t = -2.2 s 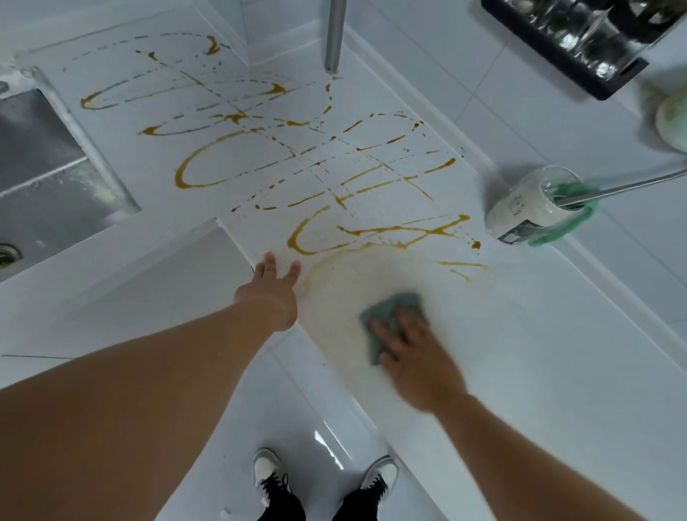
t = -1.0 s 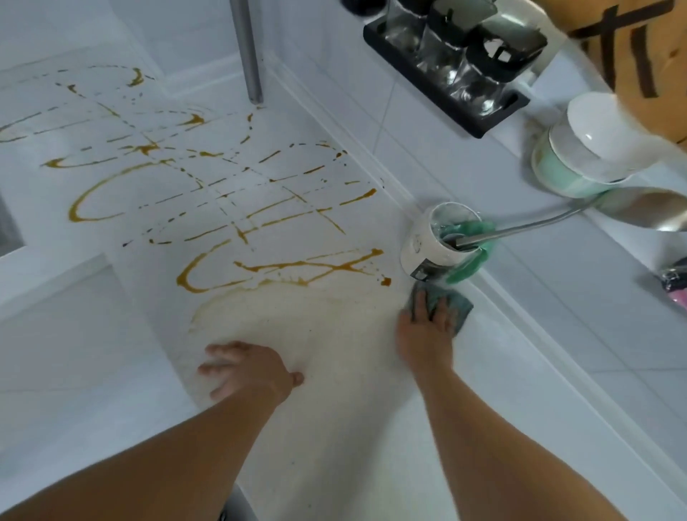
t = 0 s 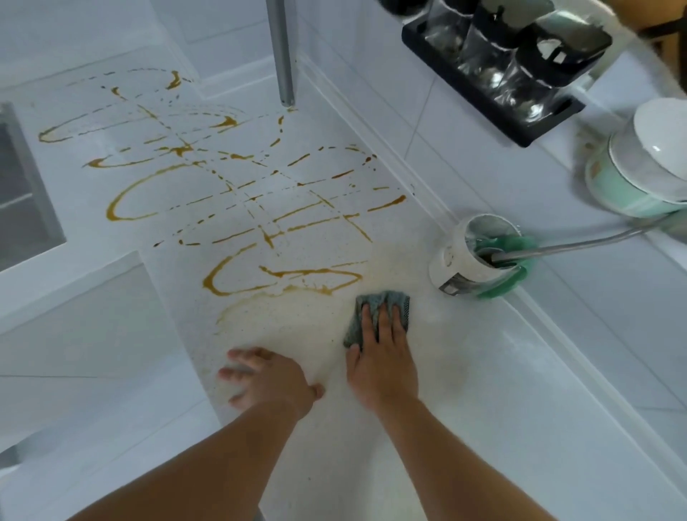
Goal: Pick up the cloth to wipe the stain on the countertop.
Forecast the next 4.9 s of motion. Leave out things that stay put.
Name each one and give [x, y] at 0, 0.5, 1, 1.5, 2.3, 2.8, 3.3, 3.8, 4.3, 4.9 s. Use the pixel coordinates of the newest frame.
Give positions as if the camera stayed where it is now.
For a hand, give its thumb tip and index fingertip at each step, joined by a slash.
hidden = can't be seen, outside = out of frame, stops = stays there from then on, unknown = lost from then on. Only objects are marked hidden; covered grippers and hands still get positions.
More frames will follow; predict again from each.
gray-green cleaning cloth: [377, 315] [356, 323] [329, 342] [275, 368] [322, 373] [266, 342] [209, 338] [192, 327] [312, 277] [271, 379]
left hand: [322, 384]/[244, 351] [325, 382]/[244, 350] [308, 379]/[245, 352] [231, 375]/[235, 369] [186, 336]/[176, 276] [189, 339]/[184, 276] [174, 311]/[190, 274] [149, 322]/[188, 274] [137, 318]/[187, 275] [196, 330]/[221, 323]
right hand: [357, 340]/[374, 308] [336, 351]/[353, 314] [317, 377]/[313, 342] [256, 408]/[256, 364] [278, 392]/[299, 360] [224, 371]/[246, 336] [180, 374]/[197, 331] [169, 363]/[179, 322] [288, 295]/[304, 270] [278, 357]/[281, 365]

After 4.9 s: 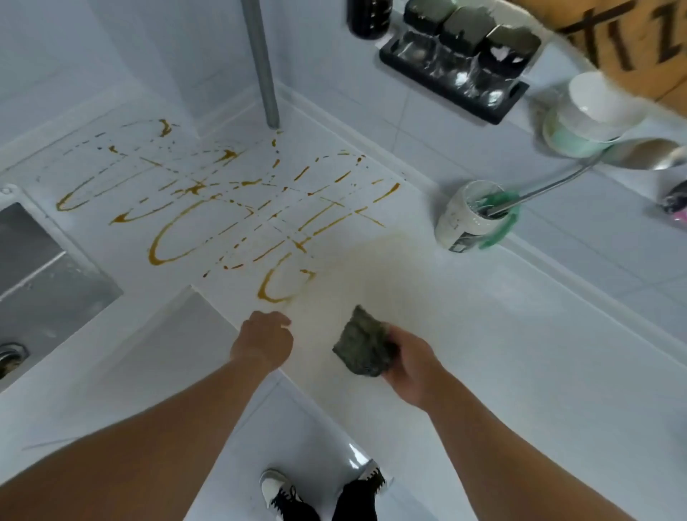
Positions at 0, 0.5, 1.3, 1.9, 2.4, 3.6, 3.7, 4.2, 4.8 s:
gray-green cleaning cloth: [363, 343] [474, 329] [494, 332] [539, 366] [593, 420] [518, 312] [493, 302] [458, 233] [443, 238]
white utensil cup with ladle: [472, 217] [472, 217] [475, 217] [520, 247] [560, 285] [558, 292] stops
left hand: [278, 330]/[291, 322] [400, 291]/[414, 296] [464, 205]/[463, 212] [514, 230]/[506, 244] [557, 278]/[550, 285] [484, 263]/[475, 274] [451, 260]/[443, 269] [412, 258]/[414, 258] [393, 259]/[400, 249]
right hand: [365, 324]/[365, 332] [479, 324]/[465, 324] [504, 338]/[498, 319] [553, 370]/[546, 351] [609, 423]/[601, 403] [527, 323]/[524, 303] [475, 320]/[479, 300] [430, 246]/[439, 229] [426, 261]/[424, 240]

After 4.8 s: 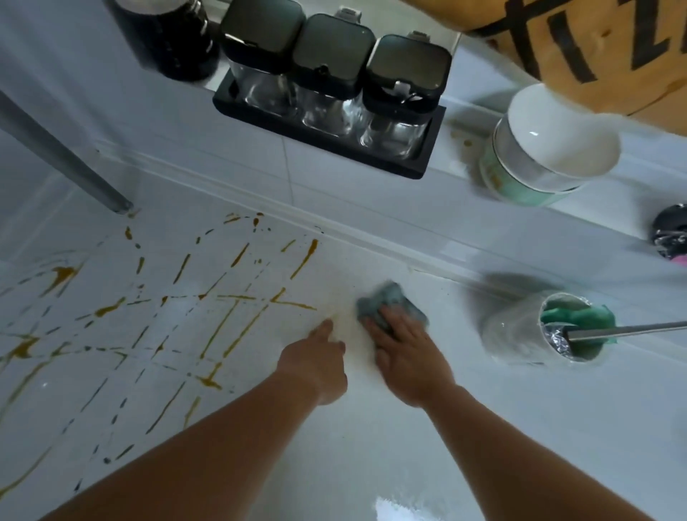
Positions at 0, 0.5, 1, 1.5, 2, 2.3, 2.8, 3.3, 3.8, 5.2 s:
gray-green cleaning cloth: [391, 307] [379, 265] [364, 282] [381, 266] [368, 268] [294, 393] [249, 462] outside [204, 500] [158, 484]
left hand: [338, 365]/[342, 336] [327, 366]/[338, 336] [329, 366]/[341, 331] [318, 382]/[316, 362] [243, 389]/[257, 396] [207, 446]/[221, 448] outside outside/[110, 506] outside/[110, 504] outside/[115, 500]
right hand: [379, 348]/[369, 314] [367, 286]/[361, 261] [342, 309]/[340, 282] [359, 283]/[360, 261] [341, 284]/[347, 261] [292, 452]/[267, 414] outside/[222, 493] outside outside outside/[137, 510]

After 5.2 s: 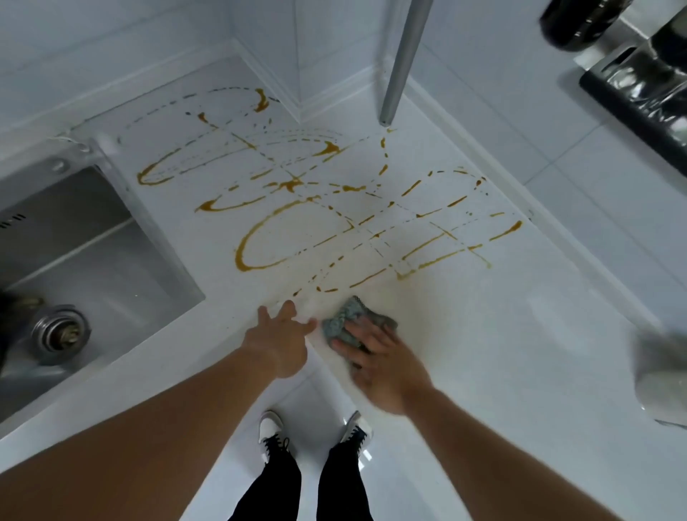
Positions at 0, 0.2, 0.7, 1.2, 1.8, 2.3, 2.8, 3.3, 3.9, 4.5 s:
gray-green cleaning cloth: [357, 322] [464, 282] [403, 279] [344, 307] [351, 296] [373, 289] [476, 257] [522, 246] [478, 215] [498, 198]
left hand: [297, 343]/[315, 317] [287, 320]/[286, 308] [300, 308]/[226, 297] [301, 307]/[226, 295] [273, 323]/[224, 294] [275, 326]/[222, 295] [339, 294]/[317, 285] [393, 279]/[320, 264] stops
right hand: [350, 362]/[336, 330] [429, 288]/[443, 272] [380, 298]/[376, 279] [327, 325]/[327, 314] [348, 294]/[345, 289] [373, 285]/[368, 273] [475, 263]/[469, 248] [517, 254]/[514, 240] [466, 227]/[465, 218] [499, 220]/[488, 194]

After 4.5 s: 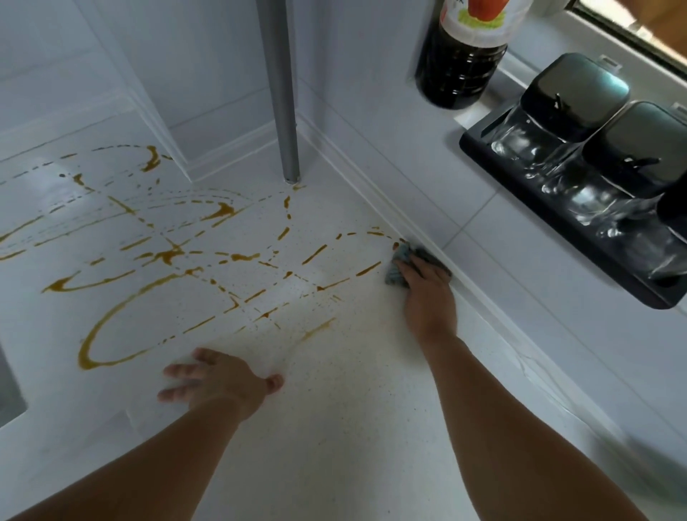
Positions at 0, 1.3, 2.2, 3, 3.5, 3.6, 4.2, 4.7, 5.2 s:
gray-green cleaning cloth: [414, 264] [381, 270] [332, 342] [205, 367] [128, 392] [113, 369] [168, 295] [194, 280] [249, 272]
left hand: [281, 371]/[187, 353] [281, 369]/[189, 354] [235, 384]/[198, 356] [80, 391]/[29, 382] [68, 428]/[28, 356] [56, 438]/[29, 354] [56, 433]/[28, 353] [50, 439]/[20, 350] [52, 441]/[26, 351]
right hand: [417, 289]/[404, 259] [383, 286]/[371, 267] [344, 366]/[310, 348] [201, 405]/[175, 378] [117, 440]/[86, 397] [111, 405]/[74, 373] [164, 325]/[149, 288] [187, 311]/[179, 271] [240, 296]/[236, 259]

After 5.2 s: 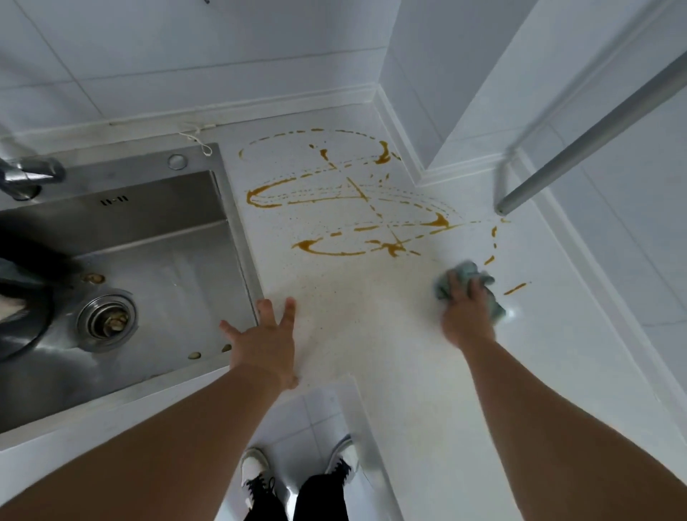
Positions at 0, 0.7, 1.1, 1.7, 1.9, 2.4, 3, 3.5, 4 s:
gray-green cleaning cloth: [468, 289] [458, 304] [540, 258] [497, 279] [549, 249] [540, 244] [489, 247] [542, 226] [507, 174]
left hand: [296, 380]/[288, 296] [420, 324]/[362, 279] [427, 330]/[364, 280] [429, 329]/[367, 278] [430, 330]/[369, 279] [430, 329]/[365, 279] [432, 328]/[367, 279] [432, 325]/[367, 279] [424, 330]/[364, 279]
right hand: [454, 307]/[453, 272] [449, 325]/[434, 296] [521, 265]/[517, 242] [493, 297]/[471, 278] [533, 261]/[530, 234] [526, 254]/[517, 233] [464, 254]/[460, 236] [529, 243]/[528, 211] [497, 200]/[487, 185]

